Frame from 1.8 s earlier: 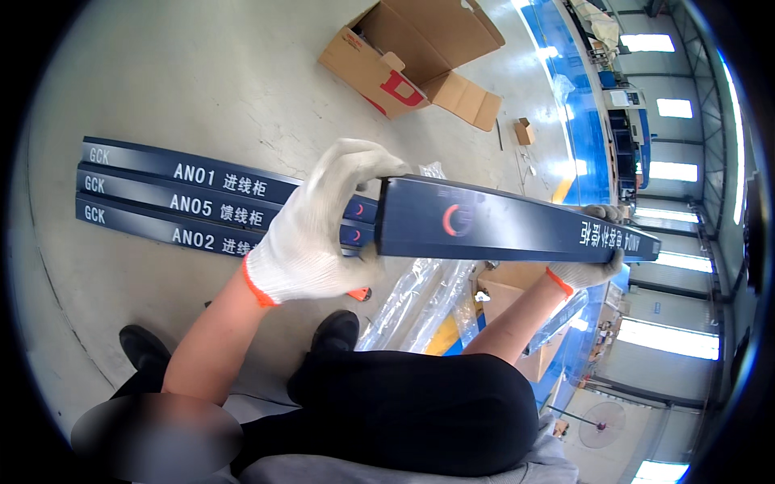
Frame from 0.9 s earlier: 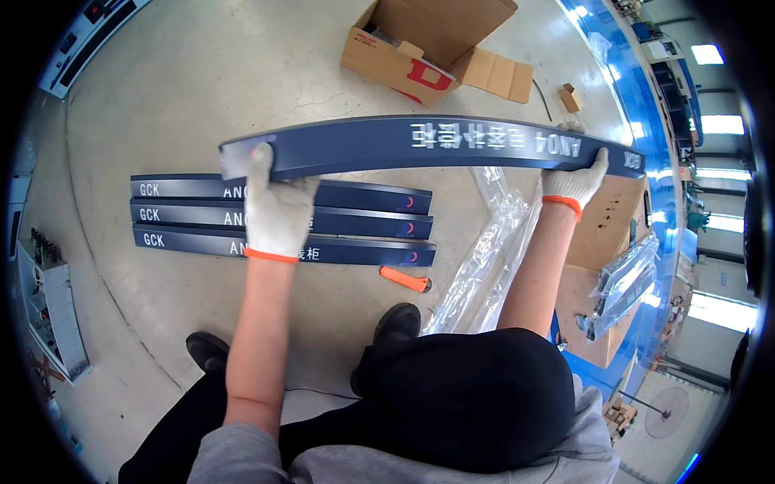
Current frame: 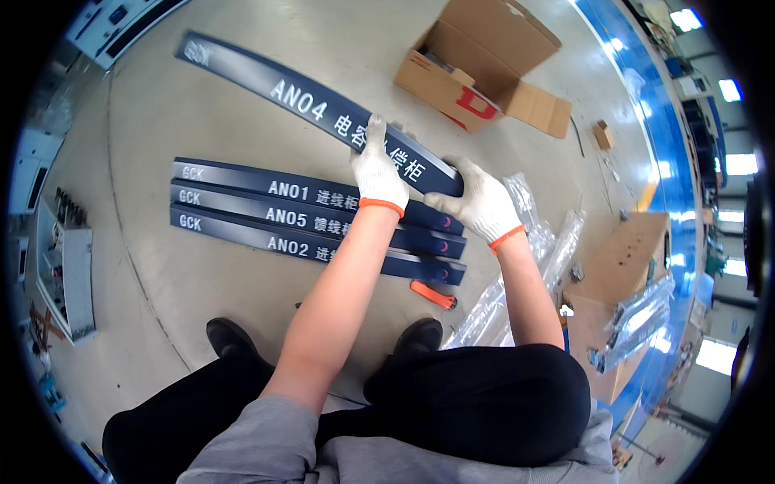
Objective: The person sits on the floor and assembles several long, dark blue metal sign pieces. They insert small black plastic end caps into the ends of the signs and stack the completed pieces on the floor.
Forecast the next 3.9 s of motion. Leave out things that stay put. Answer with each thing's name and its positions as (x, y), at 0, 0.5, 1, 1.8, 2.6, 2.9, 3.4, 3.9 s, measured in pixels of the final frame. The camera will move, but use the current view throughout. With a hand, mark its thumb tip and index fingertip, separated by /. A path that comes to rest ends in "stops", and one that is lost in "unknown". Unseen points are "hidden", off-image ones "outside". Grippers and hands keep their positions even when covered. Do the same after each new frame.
dark blue AN04 sign: (333, 115) (335, 142) (328, 164) (305, 176) (313, 156) stops
left hand: (380, 117)/(385, 121) (351, 149)/(368, 163) (362, 198)/(356, 201) (365, 200)/(357, 173) (372, 268)/(396, 239) (372, 265)/(391, 229) (403, 313)/(425, 294) (410, 302)/(428, 287)
right hand: (431, 203)/(451, 165) (414, 182)/(418, 147) (398, 187)/(401, 159) (451, 168)/(454, 162) (452, 270)/(458, 270) (452, 271)/(456, 271) (436, 308)/(444, 301) (585, 377)/(575, 357)

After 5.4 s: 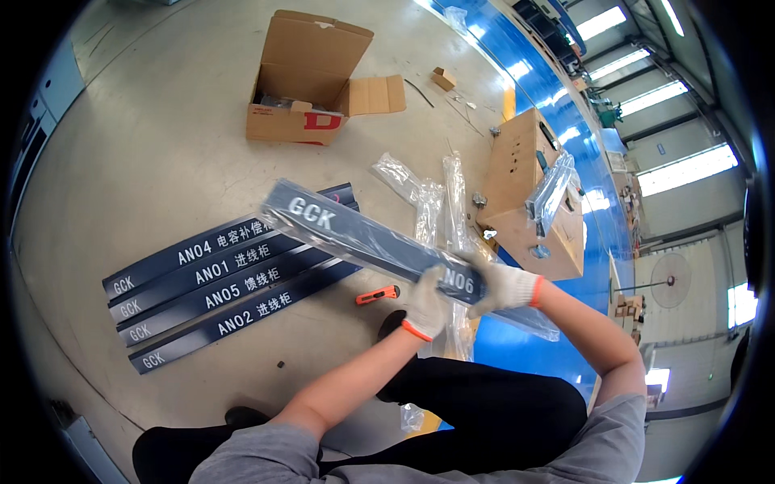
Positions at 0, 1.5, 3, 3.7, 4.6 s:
dark blue AN06 sign: (436, 269) (494, 238) (481, 270) (483, 271) (517, 164)
clear plastic sleeve: (436, 269) (489, 230) (472, 267) (473, 269) (517, 164)
left hand: (435, 270)/(439, 266) (347, 204)/(359, 201) (355, 216)/(357, 222) (364, 223)/(365, 221) (345, 228)/(356, 224)
right hand: (476, 311)/(469, 261) (502, 289)/(513, 262) (500, 286)/(502, 264) (504, 284)/(500, 257) (679, 197)/(664, 172)

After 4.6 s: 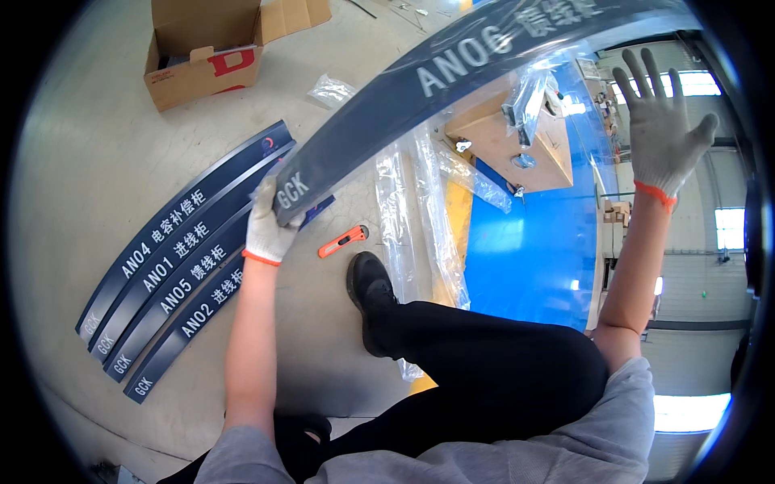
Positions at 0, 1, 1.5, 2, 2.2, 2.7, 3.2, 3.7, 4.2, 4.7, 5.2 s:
dark blue AN06 sign: (472, 54) (498, 106) (498, 108) (533, 127) (523, 129) (490, 113) (499, 131) (491, 136) (483, 145) (480, 136) (511, 180)
clear plastic sleeve: (472, 54) (498, 106) (498, 108) (533, 127) (523, 129) (490, 113) (499, 131) (491, 136) (483, 145) (487, 135) (533, 171)
left hand: (267, 180)/(281, 170) (208, 175)/(228, 164) (206, 176)/(220, 168) (212, 177)/(225, 163) (212, 174)/(226, 157) (200, 174)/(210, 156) (224, 171)/(245, 153) (238, 169)/(248, 151) (259, 171)/(271, 167) (244, 170)/(258, 165) (287, 182)/(302, 189)

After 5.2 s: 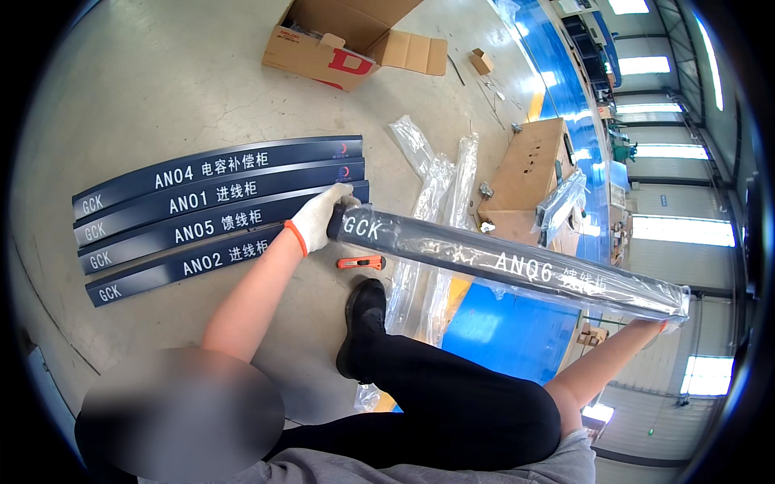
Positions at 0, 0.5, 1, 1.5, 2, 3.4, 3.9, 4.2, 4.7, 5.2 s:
dark blue AN06 sign: (527, 266) (517, 251) (494, 240) (434, 236) (448, 255) (383, 107) (397, 76) (438, 133) (419, 94) (396, 76)
clear plastic sleeve: (539, 269) (530, 255) (559, 256) (593, 337) (575, 357) (473, 292) (509, 264) (508, 253) (520, 251) (520, 251)
left hand: (349, 189)/(358, 201) (347, 180)/(352, 194) (310, 158)/(314, 176) (244, 117)/(245, 138) (270, 133)/(270, 154) (192, 132)/(199, 141) (206, 136)/(213, 144) (238, 143)/(241, 154) (241, 146)/(247, 153) (222, 140)/(231, 147)
right hand: (681, 290)/(679, 288) (662, 271)/(659, 258) (680, 285)/(680, 282) (579, 329)/(578, 329) (513, 381)/(514, 382) (453, 385)/(455, 381) (404, 344)/(406, 335) (383, 323)/(383, 312) (420, 314)/(428, 311) (433, 319)/(440, 318)

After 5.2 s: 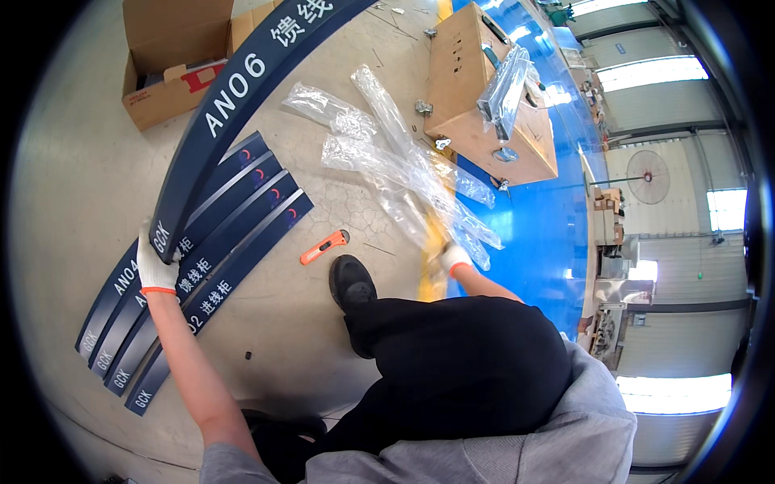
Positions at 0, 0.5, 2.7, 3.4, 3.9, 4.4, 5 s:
dark blue AN06 sign: (266, 54) (448, 114) (492, 162) (461, 118) (428, 95) (238, 81) (248, 267)
left hand: (149, 217)/(160, 217) (231, 200)/(244, 209) (333, 329)/(334, 313) (314, 357)/(315, 351) (305, 336)/(307, 327) (169, 392)/(166, 389) (102, 377)/(129, 371)
right hand: (440, 260)/(448, 255) (470, 172)/(451, 109) (485, 161)/(490, 128) (447, 108)/(440, 73) (416, 79)/(412, 51) (325, 147)/(315, 102) (304, 261)/(280, 233)

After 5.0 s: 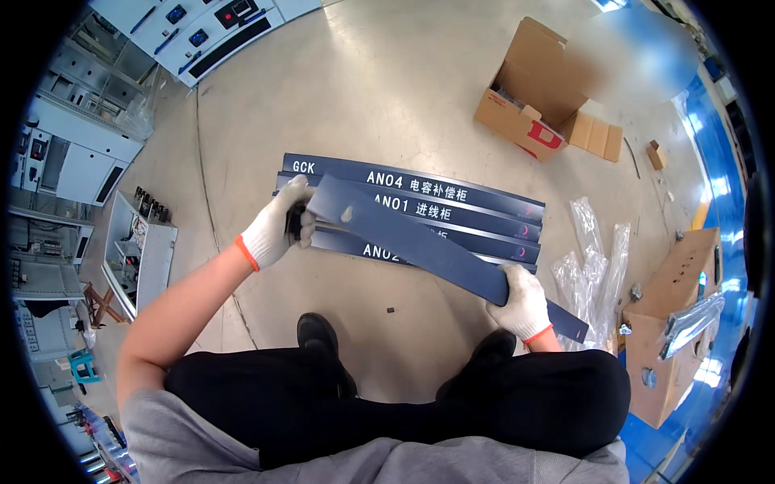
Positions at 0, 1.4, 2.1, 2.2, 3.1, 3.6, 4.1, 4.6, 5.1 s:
dark blue AN06 sign: (460, 264) (466, 315) (462, 311) (461, 310) (456, 306) (461, 303) (466, 285) (465, 290) (456, 289)
black plastic end cap: (294, 221) (279, 315) hidden hidden (277, 351) (300, 280) (315, 286) (316, 273) (299, 253)
black plastic end cap: hidden hidden hidden hidden hidden (300, 283) (315, 291) (319, 281) (351, 296)
left hand: (307, 187)/(324, 211) (292, 307)/(294, 308) (280, 301)/(272, 304) (273, 308)/(264, 312) (284, 355)/(287, 357) (300, 278)/(312, 275) (318, 275)/(323, 280) (314, 262)/(319, 266) (292, 245)/(298, 242)
right hand: (493, 299)/(501, 269) (460, 325)/(463, 303) (460, 324)/(465, 304) (459, 324)/(465, 303) (458, 320)/(460, 296) (460, 315)/(463, 293) (467, 303)/(475, 279) (465, 308)/(469, 282) (458, 308)/(464, 280)

